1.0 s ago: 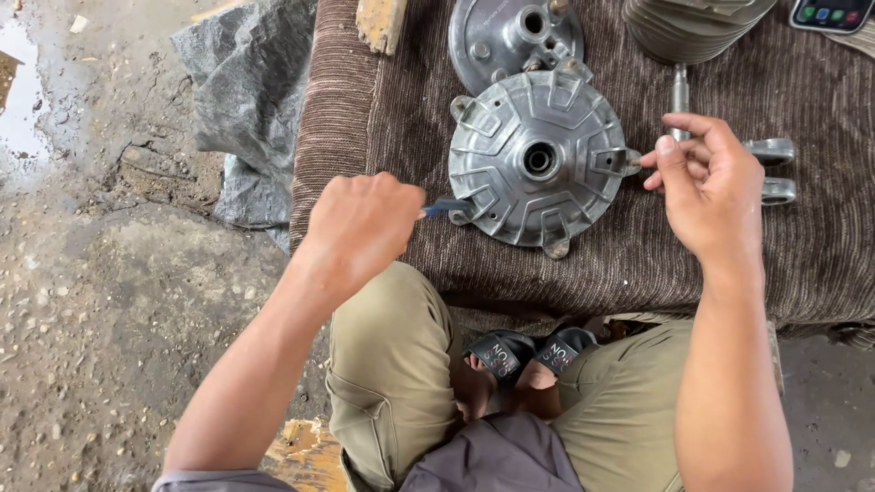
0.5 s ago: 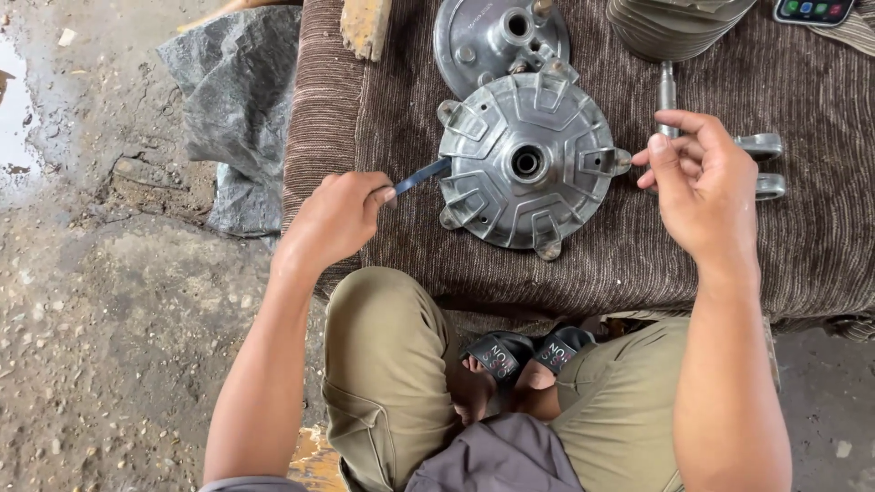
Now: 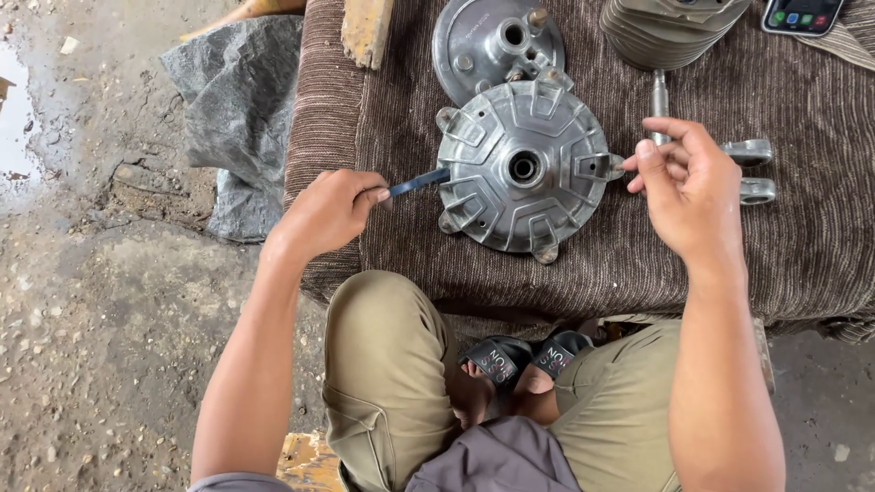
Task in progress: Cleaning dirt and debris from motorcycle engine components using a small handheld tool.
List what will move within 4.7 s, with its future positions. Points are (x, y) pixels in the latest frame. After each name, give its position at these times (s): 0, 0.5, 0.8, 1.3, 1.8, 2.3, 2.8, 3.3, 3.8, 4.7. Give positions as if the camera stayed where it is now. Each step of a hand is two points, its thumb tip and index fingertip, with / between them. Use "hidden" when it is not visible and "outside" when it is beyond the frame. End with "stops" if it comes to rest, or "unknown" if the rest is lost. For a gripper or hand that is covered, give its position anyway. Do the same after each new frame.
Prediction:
small blue brush: (413, 184) (409, 178) (402, 162) (413, 148) (428, 127) (424, 115) (420, 101) (435, 169) (465, 159) (473, 187)
left hand: (375, 194)/(384, 212) (374, 191)/(384, 200) (367, 181)/(372, 199) (374, 161)/(381, 180) (392, 128)/(378, 158) (389, 132)/(418, 167) (405, 135)/(388, 155) (402, 186)/(400, 212) (428, 172)/(433, 193) (441, 211)/(441, 208)

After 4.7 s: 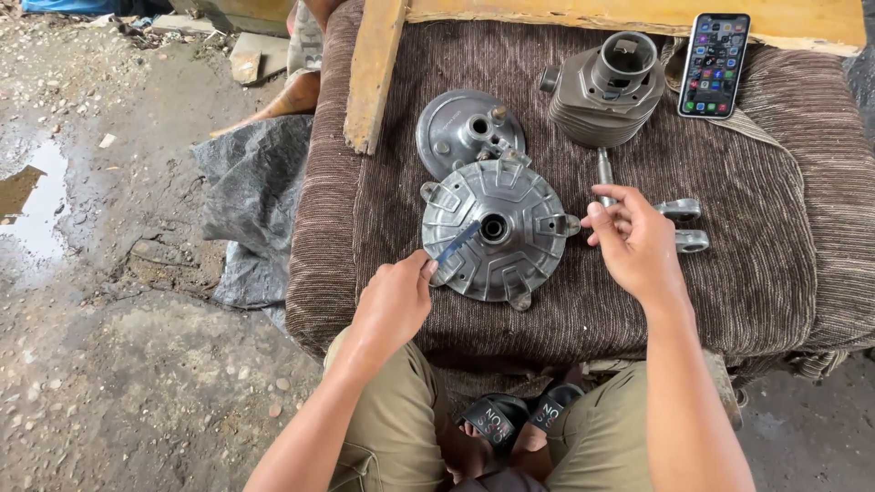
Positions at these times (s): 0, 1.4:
left hand: (427, 267)/(428, 267) (445, 289)/(439, 297)
right hand: (593, 207)/(593, 192) (689, 55)/(758, 42)

